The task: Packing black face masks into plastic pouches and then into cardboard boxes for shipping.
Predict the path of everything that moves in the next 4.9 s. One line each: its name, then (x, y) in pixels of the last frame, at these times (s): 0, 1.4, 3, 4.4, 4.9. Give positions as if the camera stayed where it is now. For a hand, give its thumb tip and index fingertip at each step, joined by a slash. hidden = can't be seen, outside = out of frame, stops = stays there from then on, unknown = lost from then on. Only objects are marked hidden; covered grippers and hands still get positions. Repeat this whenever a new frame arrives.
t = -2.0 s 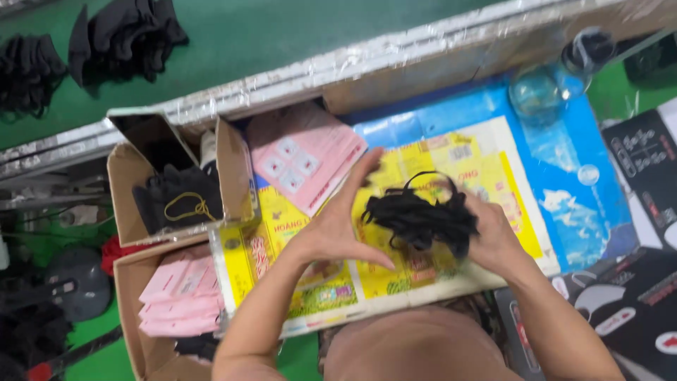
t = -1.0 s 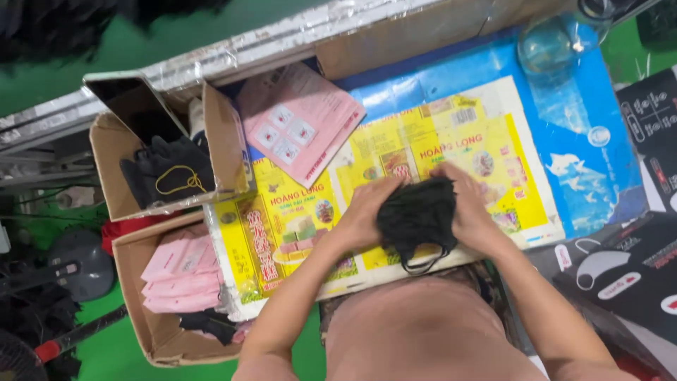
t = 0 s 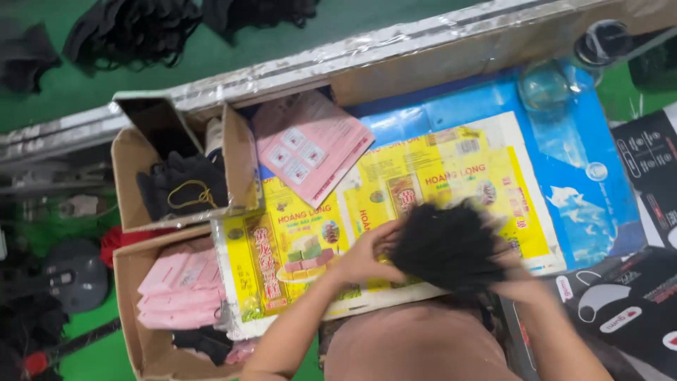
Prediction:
stack of black face masks: (446, 248) (430, 170) hidden hidden hidden
pink plastic pouch: (312, 146) (311, 137) (392, 236) (423, 235) (468, 201)
left hand: (396, 266)/(414, 229) (333, 176)/(332, 174) (480, 235)/(481, 215) (380, 217)/(386, 202) (311, 67)/(213, 3)
right hand: (469, 256)/(464, 235) (413, 192)/(404, 186) unknown

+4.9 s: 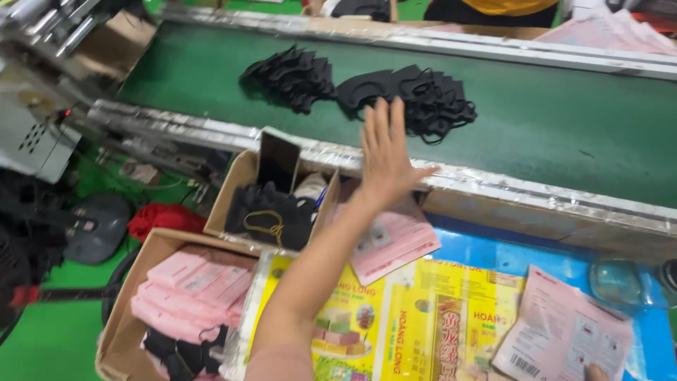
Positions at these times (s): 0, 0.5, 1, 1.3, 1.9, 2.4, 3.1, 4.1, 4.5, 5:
stack of black face masks: (407, 99) (440, 105) (513, 306) (498, 324) (440, 359) (451, 360) (439, 374) (531, 380) (465, 370) outside
pink plastic pouch: (532, 351) (557, 345) (573, 353) stops
left hand: (436, 172)/(396, 103) (445, 112)/(445, 92) (482, 298)/(490, 273) (411, 335)/(432, 309) (413, 355)/(425, 323) outside/(418, 310) (423, 358)/(436, 333) (375, 311)/(411, 346) outside/(443, 327) outside

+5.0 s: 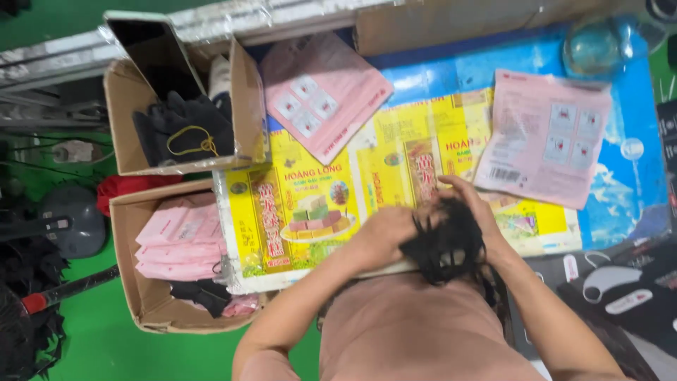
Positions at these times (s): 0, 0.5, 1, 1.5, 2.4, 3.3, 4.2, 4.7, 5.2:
stack of black face masks: (446, 241) (452, 142) (408, 133) (425, 224) hidden hidden hidden hidden hidden
pink plastic pouch: (326, 95) (323, 81) (357, 95) (395, 170) (480, 274) (457, 265) (563, 138) (564, 131) (564, 131)
left hand: (414, 251)/(424, 230) (344, 127)/(343, 119) (362, 141)/(360, 141) (417, 211)/(411, 195) (460, 271)/(457, 259) (420, 237)/(417, 227) (385, 191)/(382, 175) outside outside
right hand: (436, 227)/(436, 188) (430, 158)/(422, 148) (395, 159)/(397, 139) (426, 217)/(420, 195) (492, 255)/(497, 235) (492, 299)/(511, 301) (583, 162)/(636, 124) (492, 180)/(492, 165) (455, 160)/(461, 127)

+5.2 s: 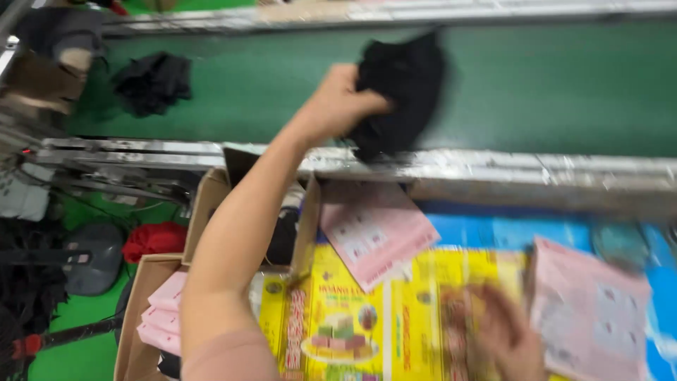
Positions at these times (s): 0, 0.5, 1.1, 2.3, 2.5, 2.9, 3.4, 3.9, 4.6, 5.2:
stack of black face masks: (400, 95) (456, 315) (417, 380) outside outside (476, 339) (457, 297) (477, 342) hidden hidden
pink plastic pouch: (376, 233) (376, 233) (376, 233) (376, 233) (376, 233) (376, 233) (374, 242) (402, 294) outside outside
left hand: (382, 107)/(386, 97) (392, 357)/(381, 295) outside/(411, 338) outside/(421, 346) outside/(438, 362) (391, 321)/(396, 304) (391, 283)/(390, 279) (439, 374)/(440, 370) outside outside
right hand: (473, 327)/(480, 293) (459, 342)/(473, 318) (432, 380)/(444, 330) outside/(453, 342) (445, 371)/(452, 335) (451, 351)/(440, 333) (437, 321)/(437, 302) (430, 359)/(427, 345) outside outside

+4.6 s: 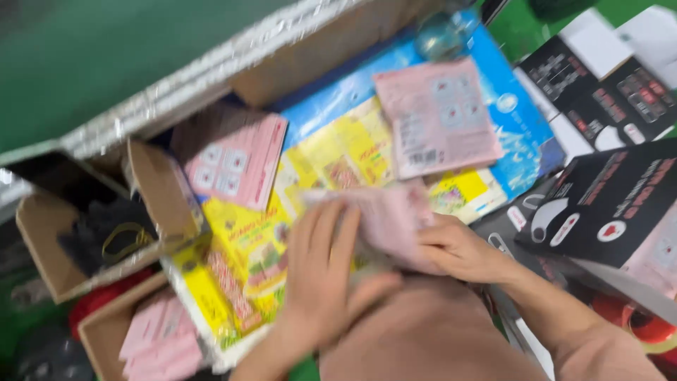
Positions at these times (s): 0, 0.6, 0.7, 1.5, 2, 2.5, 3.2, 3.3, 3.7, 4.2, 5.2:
pink plastic pouch: (437, 116) (437, 116) (437, 116) (437, 116) (437, 116) (437, 116) (668, 160) outside outside hidden hidden
pink plastic pouch: (381, 222) (376, 317) (378, 317) (382, 291) (404, 306) (458, 218) outside outside outside (659, 166) outside
black printed cardboard mask box: (613, 217) (613, 217) (613, 217) (613, 217) (613, 217) (613, 217) (613, 217) (613, 217) (613, 217) (671, 168) (634, 199)
left hand: (398, 279)/(367, 222) (372, 302)/(370, 286) (375, 304)/(377, 285) (383, 277)/(377, 268) (403, 299)/(406, 286) (411, 188)/(401, 180) (635, 222)/(626, 162) outside (660, 172)/(631, 141) (651, 224)/(665, 210) (658, 202)/(660, 171)
right hand: (397, 258)/(381, 246) (412, 297)/(409, 264) (406, 292)/(408, 276) (411, 302)/(417, 293) (433, 316)/(437, 309) (475, 254)/(486, 215) (642, 248)/outside outside (661, 225)/outside (605, 198)/(633, 148) outside

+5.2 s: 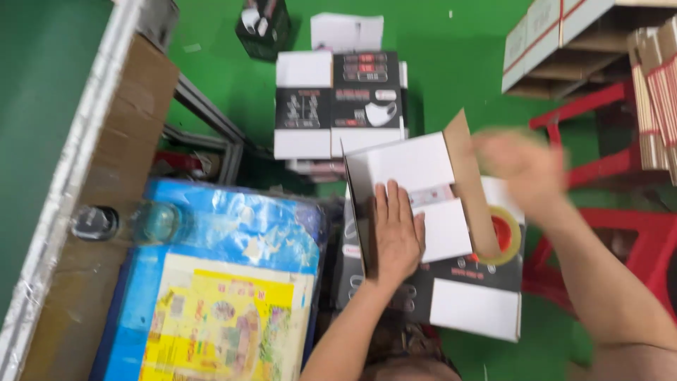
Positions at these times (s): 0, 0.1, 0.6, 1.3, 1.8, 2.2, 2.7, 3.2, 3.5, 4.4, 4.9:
black printed cardboard mask box: (415, 201) (405, 203) (401, 204) (416, 248) (424, 256) (424, 256) (424, 256) (424, 252) (439, 244) (412, 110) outside
orange tape dispenser: (497, 235) (497, 235) (497, 235) (566, 218) (463, 257) (460, 258) (468, 268) (493, 282) (552, 318) (558, 286) (488, 240)
flat black and white carton: (436, 275) (436, 275) (436, 275) (436, 275) (436, 275) (436, 275) (436, 275) (436, 275) (436, 275) (436, 243) (461, 225)
left hand: (418, 213)/(398, 188) (414, 211)/(399, 189) (399, 167)/(375, 130) (390, 210)/(350, 201) (372, 210)/(365, 205) (397, 222)/(404, 227) (351, 202)/(351, 202) (401, 216)/(374, 209) (408, 211)/(378, 206) (403, 210)/(390, 169) (372, 273)/(365, 255)
right hand: (451, 189)/(436, 175) (456, 170)/(451, 144) (416, 196)/(423, 166) (588, 238)/(577, 220) (497, 289)/(489, 259) (496, 290)/(488, 258) (486, 286)/(490, 247) (523, 306)/(517, 262) (549, 335)/(547, 294) (576, 299)/(580, 283) (461, 270)/(492, 241)

